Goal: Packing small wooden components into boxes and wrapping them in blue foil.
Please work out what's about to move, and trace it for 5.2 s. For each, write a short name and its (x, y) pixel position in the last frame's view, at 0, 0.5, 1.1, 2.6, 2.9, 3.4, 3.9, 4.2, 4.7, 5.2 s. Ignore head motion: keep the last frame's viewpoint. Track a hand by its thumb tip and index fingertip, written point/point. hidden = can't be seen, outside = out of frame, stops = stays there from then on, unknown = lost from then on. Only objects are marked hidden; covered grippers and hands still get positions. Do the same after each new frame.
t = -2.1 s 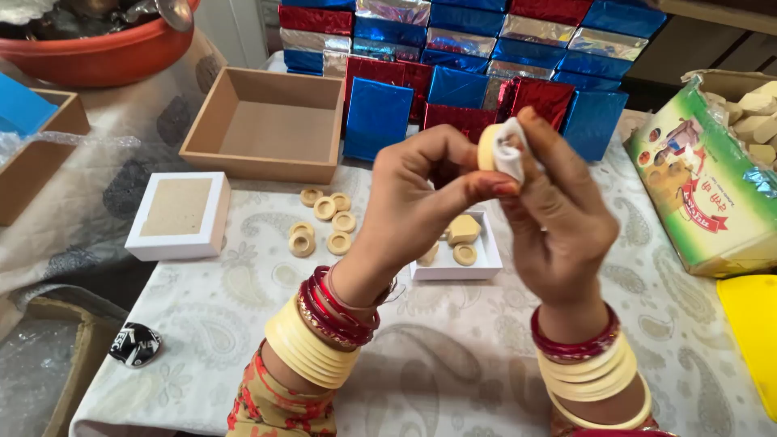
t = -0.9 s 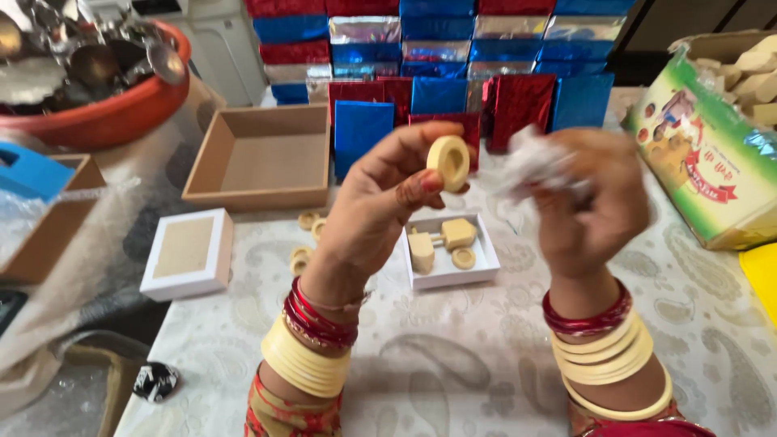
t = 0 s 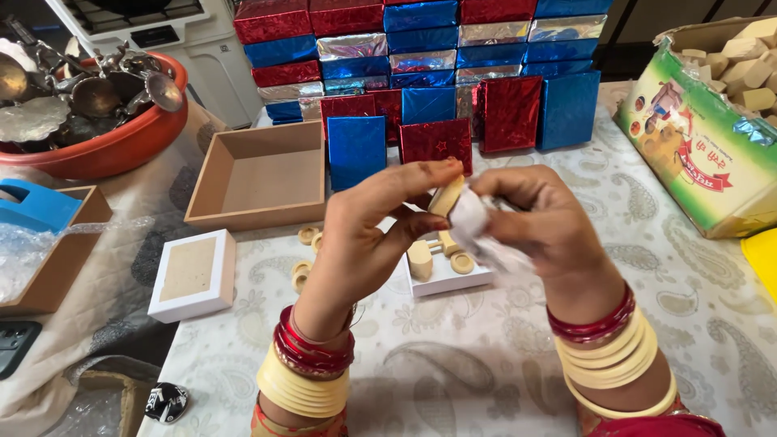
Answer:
round wooden ring: (447, 197) hidden hidden (436, 196) (433, 195) (442, 238) (447, 262) (449, 271) (436, 277) (436, 277)
round wooden ring: (319, 242) (319, 242) (319, 242) (319, 242) (319, 242) (319, 242) (319, 242) (319, 242) (350, 219) (386, 193)
white wiping cloth: (476, 225) (450, 175) (459, 167) (474, 183) (466, 184) (495, 172) (503, 175) (507, 176) (482, 183) (436, 204)
left hand: (442, 214)/(455, 168) (444, 199)/(444, 185) (449, 197)/(443, 174) (457, 196)/(444, 191) (454, 198)/(447, 192) (440, 248)/(446, 244) (433, 276)/(429, 267) (436, 273)/(453, 258) (313, 233)/(313, 225) (396, 192)/(383, 188)
right hand: (483, 214)/(473, 203) (468, 189)/(454, 163) (483, 178)/(473, 153) (481, 196)/(478, 163) (476, 194)/(470, 165) (507, 186)/(507, 157) (517, 189)/(513, 157) (518, 193)/(515, 159) (496, 199)/(488, 168) (466, 203)/(442, 184)

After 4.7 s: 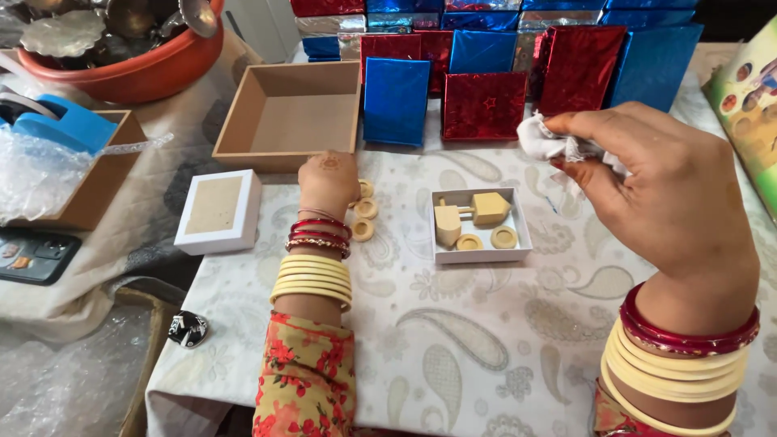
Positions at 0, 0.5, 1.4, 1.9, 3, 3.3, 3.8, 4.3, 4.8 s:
round wooden ring: (383, 169) (427, 142) hidden hidden (534, 139) (521, 148) (502, 161) (522, 152) (485, 232)
white wiping cloth: (549, 140) (487, 159) (481, 127) (484, 137) (532, 100) (495, 134) (519, 135) (599, 105) (705, 90)
left hand: (344, 177)/(345, 169) (438, 142)/(425, 136) (482, 147)/(483, 137) (497, 163)/(488, 152) (515, 163)/(510, 149) (505, 165)/(502, 138) (506, 167)/(494, 157) (499, 152)/(497, 137) (480, 221)/(481, 219)
right hand: (561, 162)/(561, 122) (521, 163)/(496, 136) (520, 139)/(492, 98) (535, 137)/(514, 101) (544, 129)/(531, 95) (523, 131)/(510, 101) (537, 142)/(530, 103) (627, 127)/(610, 83) (712, 124)/(729, 89)

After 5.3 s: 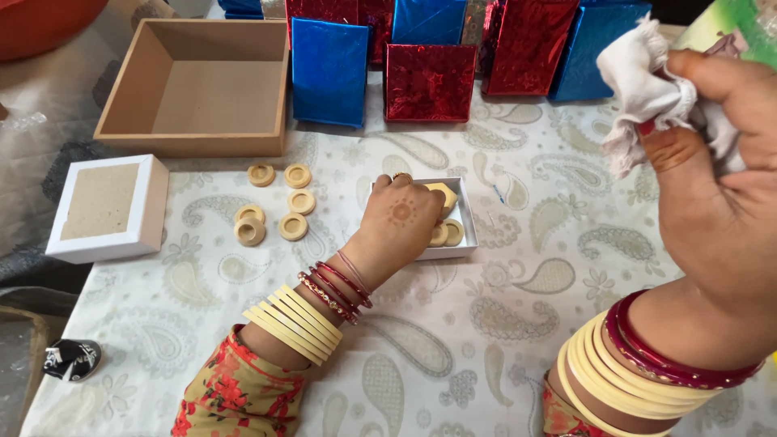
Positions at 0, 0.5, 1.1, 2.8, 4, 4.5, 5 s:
round wooden ring: (437, 233) (440, 265) stops
white wiping cloth: (647, 91) (593, 92) (538, 160) stops
left hand: (434, 221)/(428, 218) (422, 128)/(398, 129) (382, 169)/(365, 156) unknown
right hand: (665, 133)/(680, 92) (619, 132)/(627, 112) (495, 215)/(520, 176) outside unknown

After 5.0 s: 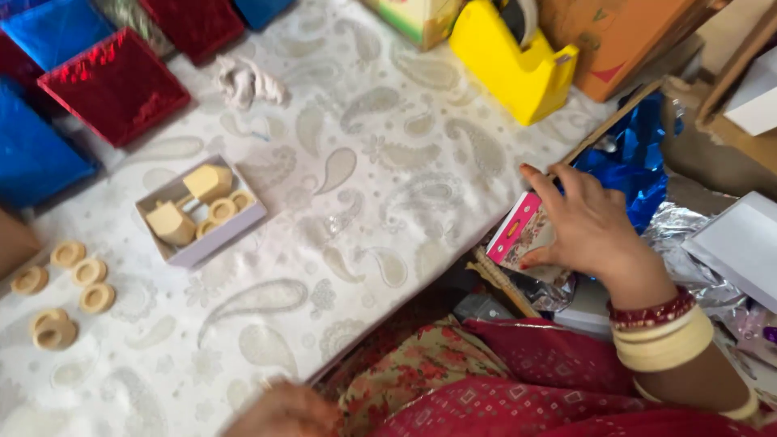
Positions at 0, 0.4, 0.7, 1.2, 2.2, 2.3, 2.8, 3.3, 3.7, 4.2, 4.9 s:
white wiping cloth: (249, 83) (249, 83) (249, 83) (249, 83) (249, 83) (249, 83) (249, 83) (260, 78) (65, 238) (79, 218) (66, 215)
floral printed box lid with pink edge: (524, 235) (579, 225) (618, 187) (233, 207) (212, 190) (233, 184) (117, 200) (152, 205) (115, 208) (156, 225) (134, 258)
empty white box base: hidden hidden hidden (221, 232) (289, 221) (277, 212) (374, 136) (381, 124) stops
left hand: outside/(308, 428) (254, 294)/(223, 257) (213, 198)/(196, 194) (235, 260)/(199, 164) (205, 194)/(191, 164) (184, 186)/(183, 173) (107, 224)/(67, 217) (129, 223)/(99, 216) (34, 285)/(68, 229) (128, 280)/(190, 213) (87, 290)/(132, 217)
right hand: (531, 273)/(525, 174) (584, 225)/(608, 162) (658, 156)/(653, 141) (261, 220)/(209, 115) (223, 227)/(214, 188) (228, 224)/(233, 190) (318, 149)/(311, 121) (262, 97)/(252, 82) (111, 238)/(70, 239) (150, 234)/(91, 237) (116, 245)/(58, 245)

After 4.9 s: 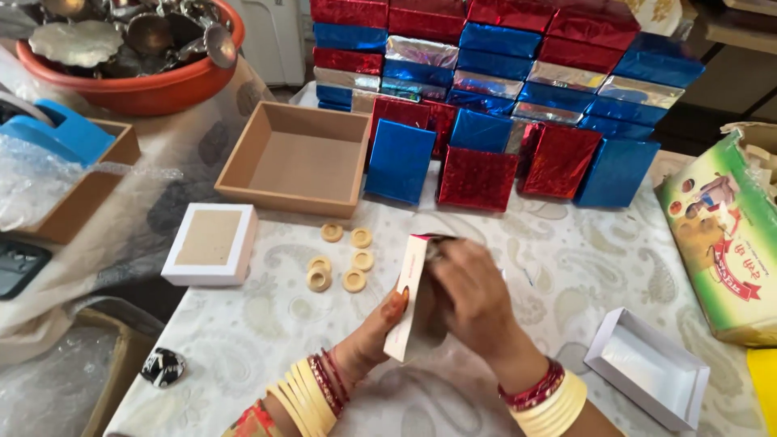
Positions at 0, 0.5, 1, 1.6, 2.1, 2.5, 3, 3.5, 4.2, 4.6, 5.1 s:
white wiping cloth: (433, 251) (413, 288) (378, 332) (499, 243) (476, 223) (471, 232) (471, 233) (494, 240) (464, 255) (561, 226) (441, 272)
floral printed box lid with pink edge: (419, 295) (440, 289) (399, 289) (425, 254) (435, 268) (432, 274) (425, 259) (445, 275) (443, 258) (463, 290) (469, 267)
left hand: (393, 296)/(430, 263) (400, 282)/(440, 283) (343, 259)/(407, 240) (393, 269)/(386, 242) (430, 318)/(436, 273) (434, 332)/(442, 298) (412, 317)/(418, 270) (437, 337)/(449, 286) (436, 321)/(446, 292) (446, 337)/(463, 307) (451, 333)/(457, 285)
right hand: (436, 290)/(426, 272) (423, 308)/(412, 302) (389, 365)/(386, 336) (495, 262)/(494, 246) (469, 252)/(468, 224) (473, 256)/(466, 235) (482, 264)/(462, 246) (486, 256)/(486, 243) (460, 293)/(442, 280) (532, 267)/(534, 260) (449, 313)/(433, 292)

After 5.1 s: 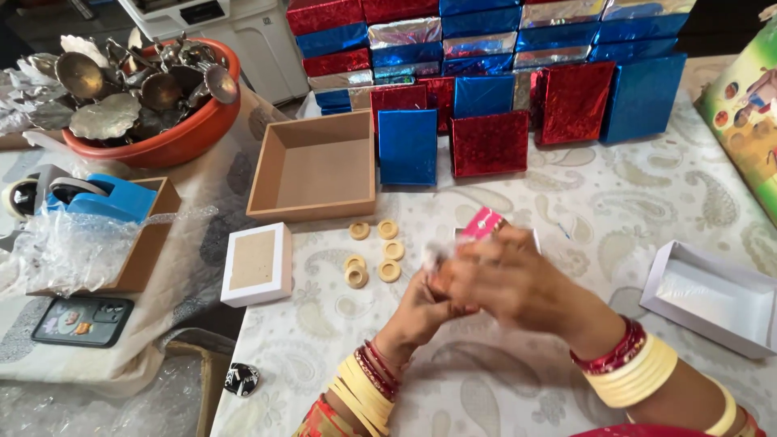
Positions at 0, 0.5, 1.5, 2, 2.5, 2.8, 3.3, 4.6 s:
white wiping cloth: (433, 260) (475, 217) (445, 315) (442, 268) (445, 264) (464, 264) (426, 292) (571, 243)
floral printed box lid with pink edge: (476, 243) (417, 232) (405, 220) (448, 239) (471, 248) (433, 235) (455, 241) (419, 218)
left hand: (469, 312)/(468, 262) (392, 263)/(392, 221) (384, 253)/(380, 219) (420, 285)/(419, 239) (431, 288)/(445, 253) (378, 271)/(411, 233) (391, 272)/(424, 241) (370, 245)/(398, 215)
right hand: (456, 295)/(435, 279) (493, 237)/(485, 209) (472, 312)/(462, 309) (454, 295)/(448, 280) (455, 284)/(449, 267) (474, 278)/(470, 263) (461, 308)/(446, 302) (594, 242)/(583, 221)

